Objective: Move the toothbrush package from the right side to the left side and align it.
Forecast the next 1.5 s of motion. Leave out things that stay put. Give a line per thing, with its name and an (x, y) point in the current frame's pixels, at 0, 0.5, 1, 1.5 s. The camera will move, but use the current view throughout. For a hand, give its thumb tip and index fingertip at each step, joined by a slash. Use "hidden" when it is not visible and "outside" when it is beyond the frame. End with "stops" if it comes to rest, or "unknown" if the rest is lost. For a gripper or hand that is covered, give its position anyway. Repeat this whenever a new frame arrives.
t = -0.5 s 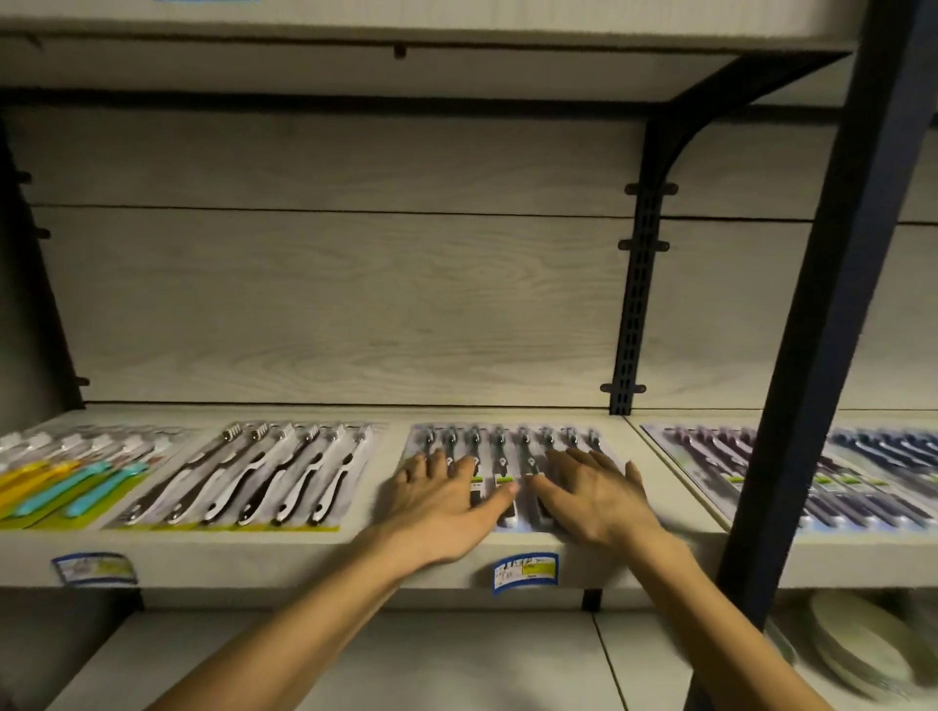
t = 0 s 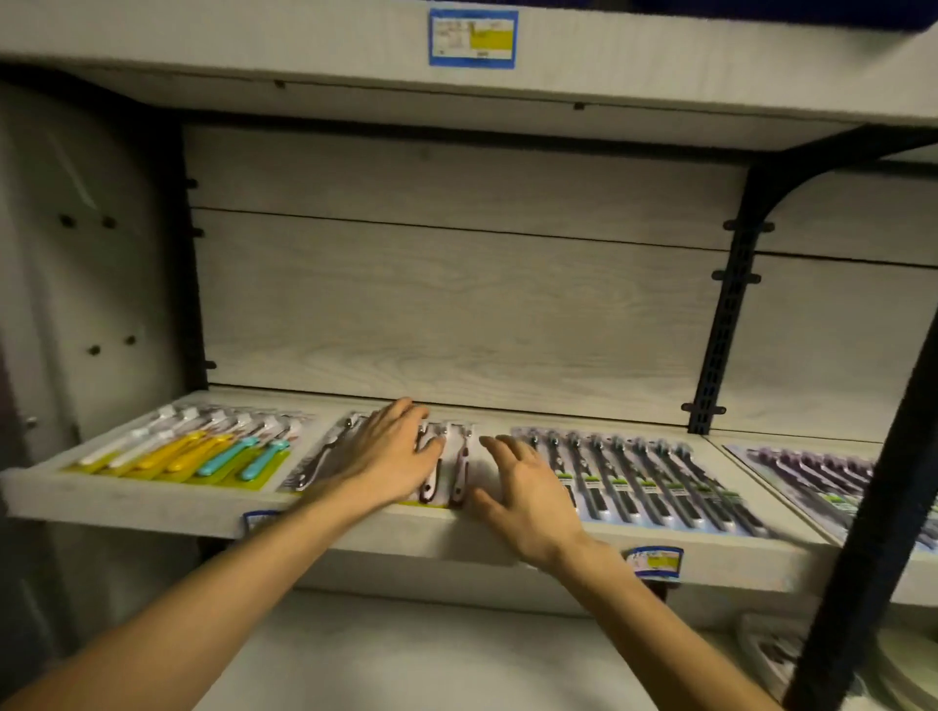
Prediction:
yellow and teal toothbrush multipack: (193, 446) (193, 446) (193, 446) (221, 450)
left hand: (441, 432)/(427, 411) (369, 469)/(355, 441) (321, 433)/(308, 400) (195, 429)/(168, 409)
right hand: (470, 488)/(484, 440) (396, 476)/(438, 437) (395, 465)/(426, 427) (214, 465)/(255, 427)

